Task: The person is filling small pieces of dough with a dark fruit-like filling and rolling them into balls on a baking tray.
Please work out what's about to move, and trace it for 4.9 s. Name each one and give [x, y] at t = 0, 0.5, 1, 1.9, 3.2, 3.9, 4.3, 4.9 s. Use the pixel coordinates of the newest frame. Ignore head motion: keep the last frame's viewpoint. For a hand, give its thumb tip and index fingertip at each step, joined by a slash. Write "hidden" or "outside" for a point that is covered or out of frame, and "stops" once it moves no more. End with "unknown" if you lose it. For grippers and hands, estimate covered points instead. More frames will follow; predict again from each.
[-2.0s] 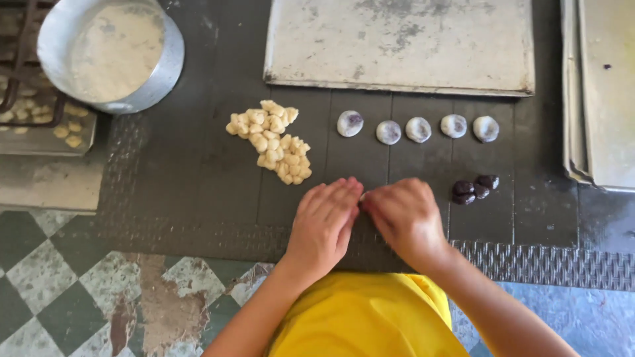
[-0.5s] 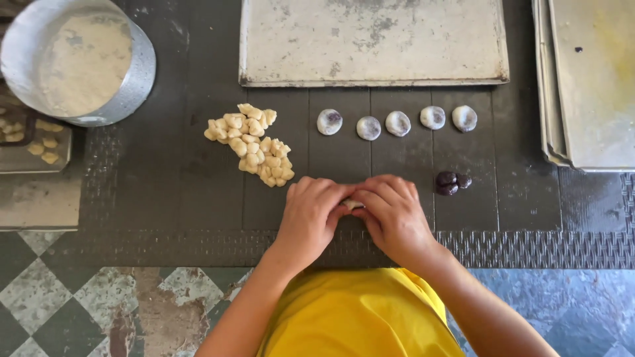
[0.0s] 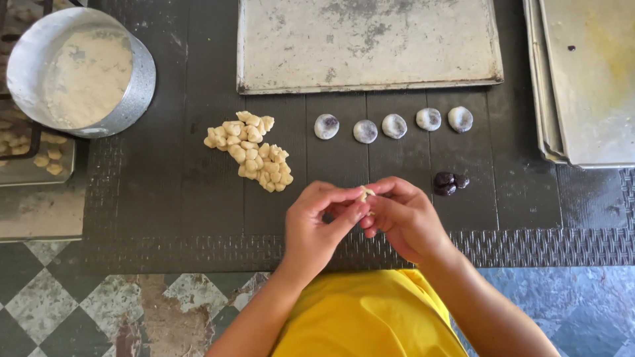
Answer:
small filled dough piece: [366, 196] [358, 208] [361, 212] [356, 216] [487, 150] stops
small filled dough piece: hidden hidden hidden hidden [407, 194] [388, 213] [377, 224] [370, 226]
left hand: [364, 208]/[358, 188] [362, 222]/[357, 205] [340, 205]/[356, 185] [255, 170]/[252, 165] [417, 272]/[400, 280] [397, 310]/[417, 302] [345, 227]/[359, 220] [348, 227]/[356, 222]
right hand: [372, 200]/[369, 193] [366, 207]/[359, 198] [358, 202]/[357, 179] [377, 219]/[375, 212] [401, 198]/[397, 189] [437, 264]/[429, 255] [370, 229]/[371, 219] [372, 229]/[378, 205]

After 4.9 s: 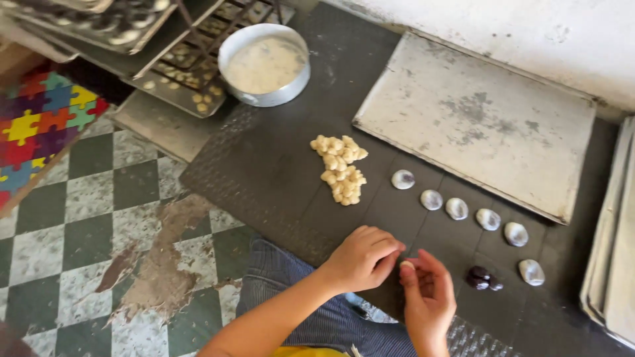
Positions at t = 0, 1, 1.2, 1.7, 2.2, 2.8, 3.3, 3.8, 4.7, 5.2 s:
small filled dough piece: [407, 266] [396, 272] [394, 273] [391, 267] [395, 266] [403, 267] [403, 265] [401, 267] [408, 268] [401, 260]
dark purple filling ball: [495, 285] [495, 285] [495, 285] [495, 285] [495, 285] [495, 285] [499, 282] [409, 265] hidden hidden
left hand: [394, 252]/[402, 251] [386, 297]/[398, 257] [383, 304]/[397, 260] [384, 298]/[397, 265] [388, 297]/[400, 269] [397, 298]/[407, 269] [396, 299]/[407, 269] [400, 260]/[397, 258] [406, 278]/[407, 263] [401, 268]/[400, 266]
right hand: [407, 268]/[421, 253] [386, 291]/[391, 268] [392, 298]/[399, 263] [520, 305]/[523, 279] [526, 281]/[552, 251] [531, 273]/[537, 258] [505, 297]/[505, 269] [410, 274]/[411, 265] [407, 270]/[407, 263] [405, 264]/[409, 248]

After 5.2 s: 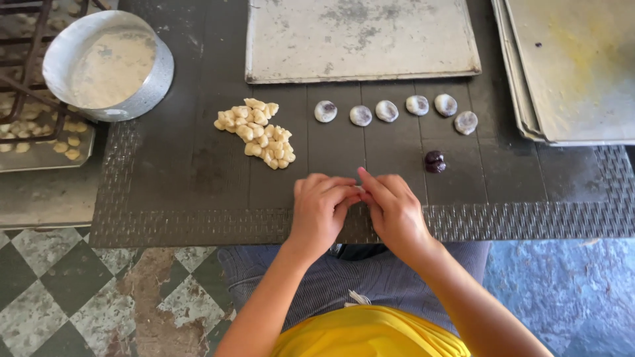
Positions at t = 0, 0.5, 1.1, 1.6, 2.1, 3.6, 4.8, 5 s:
small filled dough piece: [359, 190] [356, 197] [412, 125] stops
small filled dough piece: hidden hidden hidden [358, 186] [352, 191] [356, 192] [344, 199] [345, 198]
left hand: [362, 198]/[360, 196] [307, 181]/[313, 170] [282, 155]/[281, 150] [338, 203]/[346, 193] [360, 217]/[349, 182] [355, 198]/[354, 191] [340, 194]/[345, 182] [313, 185]/[319, 169]
right hand: [364, 192]/[359, 174] [352, 202]/[362, 175] [413, 136]/[410, 131] [354, 195]/[355, 179] [357, 215]/[357, 187] [355, 196]/[360, 178] [346, 197]/[347, 183] [336, 195]/[343, 168]

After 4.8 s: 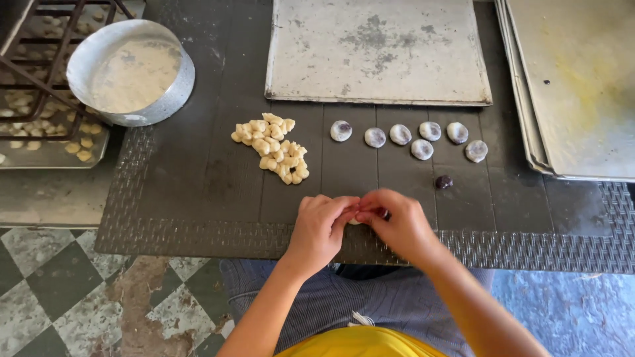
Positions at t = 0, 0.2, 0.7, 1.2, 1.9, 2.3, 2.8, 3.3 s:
small filled dough piece: [355, 218] [355, 217] [356, 224] [359, 151] stops
pale dough piece: hidden hidden hidden [339, 194] [358, 210] [363, 216] stops
small pale dough lump: hidden hidden hidden [341, 185] [332, 172] stops
dark purple filling ball: [443, 182] [443, 182] [443, 182] [443, 182] [443, 182] [443, 182] [375, 208] hidden
left hand: [353, 213]/[359, 202] [328, 203]/[335, 188] [308, 179]/[300, 170] [343, 203]/[336, 184] [329, 190]/[342, 172] [368, 245]/[359, 211] [360, 214]/[358, 211] [361, 228]/[357, 213]
right hand: [358, 216]/[359, 203] [348, 214]/[355, 188] [351, 232]/[356, 213] [344, 208]/[346, 191] [355, 226]/[356, 210] [368, 233]/[370, 204] [375, 219]/[380, 201] [359, 226]/[363, 215]

